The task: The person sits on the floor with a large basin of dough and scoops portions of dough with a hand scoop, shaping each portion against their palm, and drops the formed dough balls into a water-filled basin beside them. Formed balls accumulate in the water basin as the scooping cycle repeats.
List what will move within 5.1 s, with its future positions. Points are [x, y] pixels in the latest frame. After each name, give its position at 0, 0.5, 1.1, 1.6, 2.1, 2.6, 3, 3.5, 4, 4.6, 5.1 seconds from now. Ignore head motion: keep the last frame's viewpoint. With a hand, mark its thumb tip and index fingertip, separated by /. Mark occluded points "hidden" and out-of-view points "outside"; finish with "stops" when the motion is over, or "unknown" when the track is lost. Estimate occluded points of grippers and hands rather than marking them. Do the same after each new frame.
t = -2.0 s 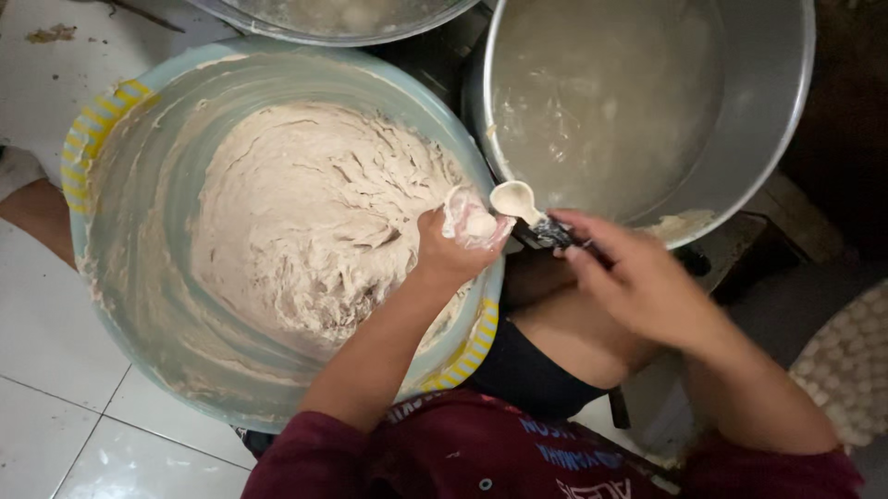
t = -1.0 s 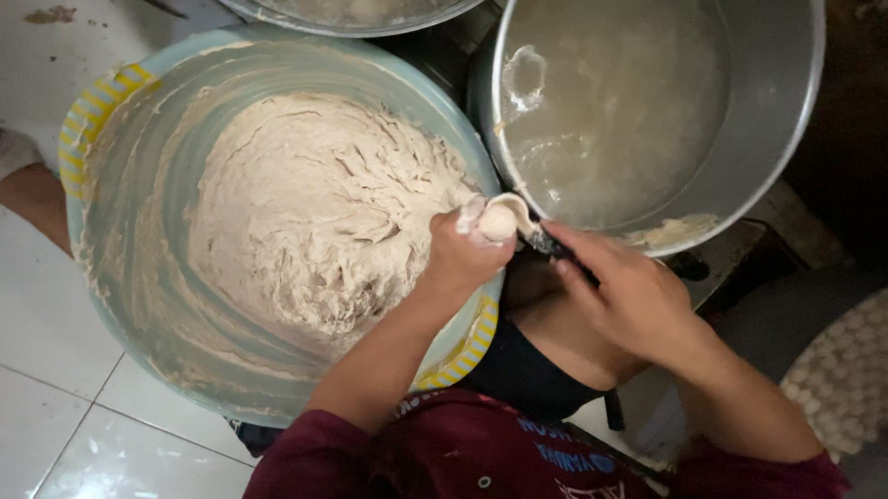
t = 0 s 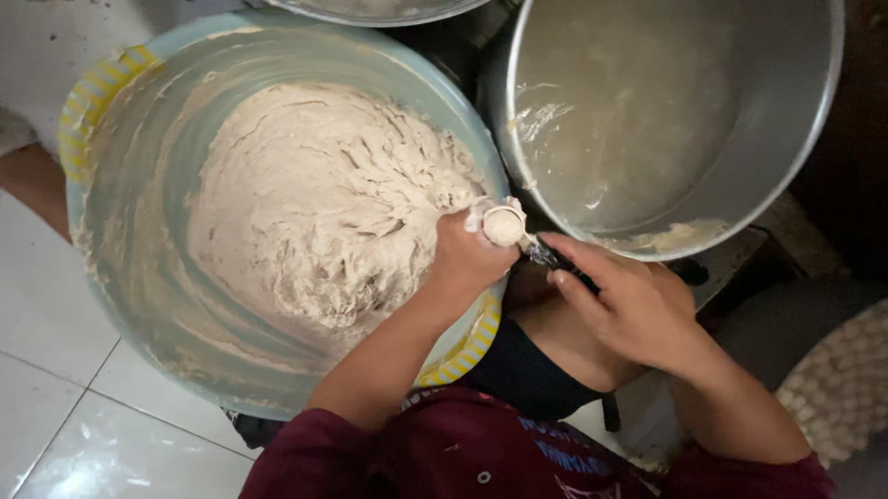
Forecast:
white scoop with black handle: [533, 245] [588, 162] [552, 217] [586, 188] [534, 234] [587, 185] [543, 234] [594, 185] [533, 247] [571, 175] [600, 169]
handful of pale dough: [495, 223] [424, 135] [485, 215] [471, 201] [493, 213] [471, 204] [497, 219] [476, 219] [494, 227] [449, 198] [471, 202]
left hand: [517, 228]/[505, 222] [463, 138]/[427, 154] [516, 211]/[502, 205] [498, 198]/[475, 199] [515, 219]/[502, 212] [500, 210]/[485, 204] [523, 226]/[504, 215] [505, 227]/[492, 215] [516, 231]/[501, 222] [470, 220]/[443, 187] [506, 199]/[493, 193]
right hand: [564, 279]/[551, 235] [608, 197]/[598, 162] [581, 258]/[566, 217] [608, 227]/[604, 182] [564, 273]/[553, 228] [613, 221]/[607, 177] [572, 274]/[564, 226] [612, 227]/[608, 181] [561, 285]/[551, 241] [598, 215]/[580, 182] [620, 208]/[608, 182]

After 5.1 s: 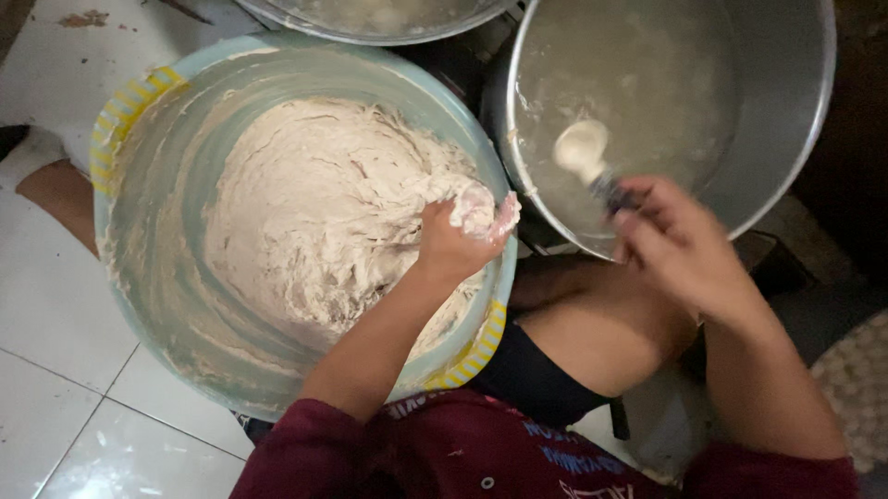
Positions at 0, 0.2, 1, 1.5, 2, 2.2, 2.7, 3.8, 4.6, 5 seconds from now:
white scoop with black handle: [601, 180] [546, 230] [564, 223] [581, 201] [542, 240] [537, 253] [601, 181] [529, 245] [619, 144] [530, 246]
handful of pale dough: [476, 213] [489, 219] [487, 229] [477, 216] [497, 230] [488, 210] [491, 226] [472, 206] [479, 211] [490, 219]
left hand: [510, 210]/[496, 204] [517, 220]/[503, 210] [516, 217]/[505, 214] [501, 213]/[471, 213] [519, 238]/[506, 222] [523, 236]/[503, 223] [507, 235]/[501, 239] [476, 240]/[458, 204] [509, 224]/[495, 214] [518, 231]/[502, 222]
right hand: [620, 217]/[608, 192] [574, 267]/[563, 226] [596, 257]/[585, 214] [603, 238]/[592, 196] [572, 274]/[563, 232] [571, 278]/[546, 242] [610, 215]/[607, 176] [558, 272]/[536, 240] [629, 200]/[631, 167] [562, 280]/[549, 240]

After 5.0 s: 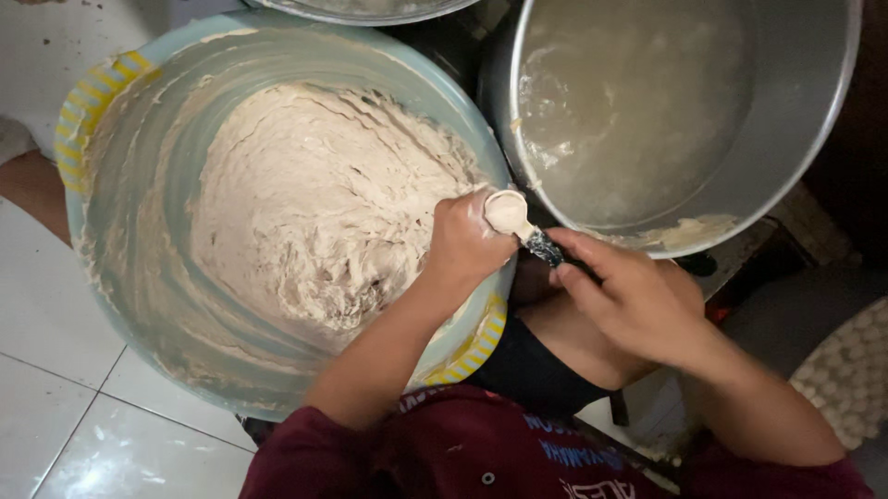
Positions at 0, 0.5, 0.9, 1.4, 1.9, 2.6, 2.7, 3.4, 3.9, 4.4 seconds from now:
white scoop with black handle: [531, 237] [603, 172] [537, 241] [600, 171] [533, 250] [576, 134] [578, 132] [530, 240] [602, 172] [537, 238]
handful of pale dough: [488, 208] [474, 208] [491, 213] [473, 212] [498, 226] [456, 200] [467, 204] [485, 206] [473, 208] [486, 204]
left hand: [518, 220]/[501, 211] [502, 201]/[481, 211] [519, 223]/[501, 208] [500, 207]/[479, 221] [517, 233]/[503, 225] [477, 214]/[445, 174] [489, 219]/[473, 185] [510, 219]/[501, 203] [502, 200]/[481, 209] [520, 219]/[498, 210]
right hand: [565, 272]/[551, 230] [621, 214]/[618, 172] [568, 280]/[554, 232] [620, 207]/[615, 161] [560, 288]/[547, 239] [599, 174]/[601, 138] [599, 171]/[606, 136] [566, 273]/[548, 232] [626, 215]/[622, 176] [571, 273]/[554, 230]

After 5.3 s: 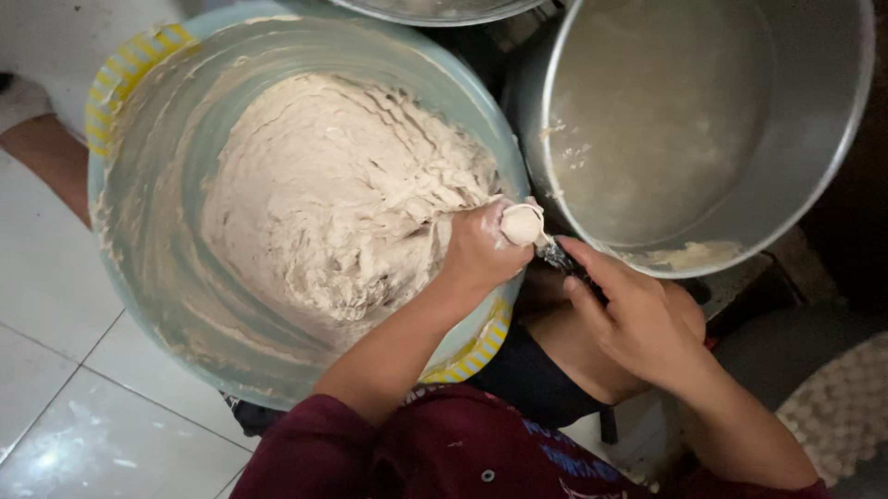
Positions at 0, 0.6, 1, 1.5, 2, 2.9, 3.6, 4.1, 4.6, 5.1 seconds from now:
white scoop with black handle: [547, 245] [655, 140] [665, 146] [564, 234] [605, 196] [606, 204] [545, 244] [600, 183] [566, 229] [605, 194]
handful of pale dough: [512, 222] [302, 93] [484, 192] [504, 226] [483, 205] [489, 214] [504, 217] [480, 201] [511, 217] [485, 209]
left hand: [531, 232]/[516, 221] [326, 54]/[279, 45] [515, 209]/[486, 168] [528, 235]/[510, 216] [510, 206]/[490, 209] [515, 208]/[491, 216] [518, 222]/[514, 212] [509, 207]/[495, 195] [540, 221]/[516, 214] [513, 207]/[490, 212]
right hand: [572, 286]/[565, 238] [665, 174]/[670, 130] [678, 186]/[685, 151] [585, 278]/[583, 232] [625, 234]/[625, 187] [626, 250]/[621, 200] [572, 281]/[557, 236] [619, 219]/[604, 184] [591, 276]/[582, 225] [626, 233]/[616, 190]

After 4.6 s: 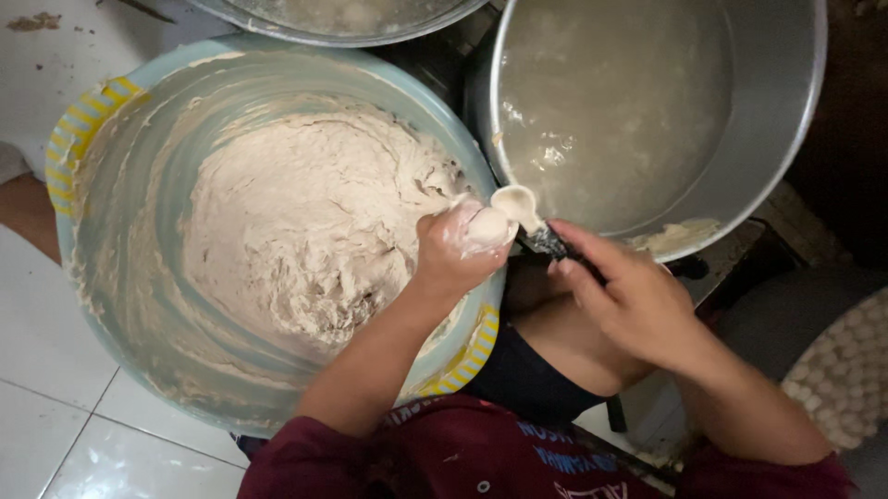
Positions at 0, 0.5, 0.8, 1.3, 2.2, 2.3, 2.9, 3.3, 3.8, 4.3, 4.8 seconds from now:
white scoop with black handle: [538, 231] [575, 191] [593, 198] [527, 242] [601, 137] [547, 203] [543, 208] [573, 189] [541, 216] [556, 213] [579, 193]
handful of pale dough: [483, 225] [460, 218] [466, 224] [455, 203] [453, 203] [453, 211] [453, 199] [457, 217] [456, 201] [460, 224] [462, 211]
left hand: [513, 226]/[488, 221] [487, 213]/[466, 220] [492, 215]/[477, 217] [485, 236]/[460, 198] [480, 201]/[455, 217] [487, 193]/[458, 209] [480, 211]/[451, 198] [483, 214]/[463, 209] [483, 218]/[455, 203] [488, 223]/[487, 217] [491, 210]/[464, 218]
right hand: [568, 276]/[554, 226] [599, 229]/[586, 185] [607, 235]/[593, 194] [557, 267]/[530, 230] [619, 192]/[624, 149] [574, 236]/[563, 205] [569, 246]/[553, 197] [590, 223]/[580, 183] [565, 252]/[546, 202] [583, 243]/[572, 198] [600, 226]/[589, 183]

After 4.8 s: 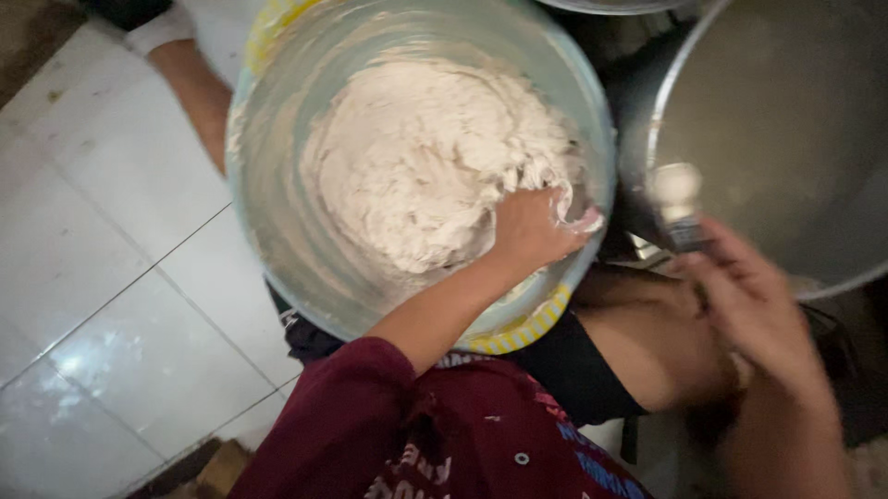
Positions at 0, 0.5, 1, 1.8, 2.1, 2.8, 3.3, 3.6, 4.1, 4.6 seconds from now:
white scoop with black handle: [684, 225] [664, 242] [588, 255] [759, 176] [630, 238] [723, 188] [607, 241] [692, 192] [620, 234] [673, 190]
handful of pale dough: [566, 204] [555, 224] [519, 209] [564, 191] [564, 210] [560, 200] [571, 200] [557, 211] [567, 213] [540, 232]
left hand: [596, 211]/[565, 211] [580, 225]/[573, 226] [541, 224]/[515, 205] [596, 198]/[579, 194] [591, 220]/[580, 206] [587, 201]/[561, 207] [592, 219]/[583, 205] [582, 210]/[557, 207] [586, 222]/[575, 213] [561, 241]/[519, 193]
right hand: [695, 261]/[696, 220] [672, 278]/[675, 236] [609, 285]/[592, 250] [752, 221]/[779, 200] [653, 276]/[653, 244] [725, 222]/[741, 186] [628, 278]/[615, 238] [702, 236]/[709, 193] [634, 276]/[640, 230] [686, 228]/[682, 187]

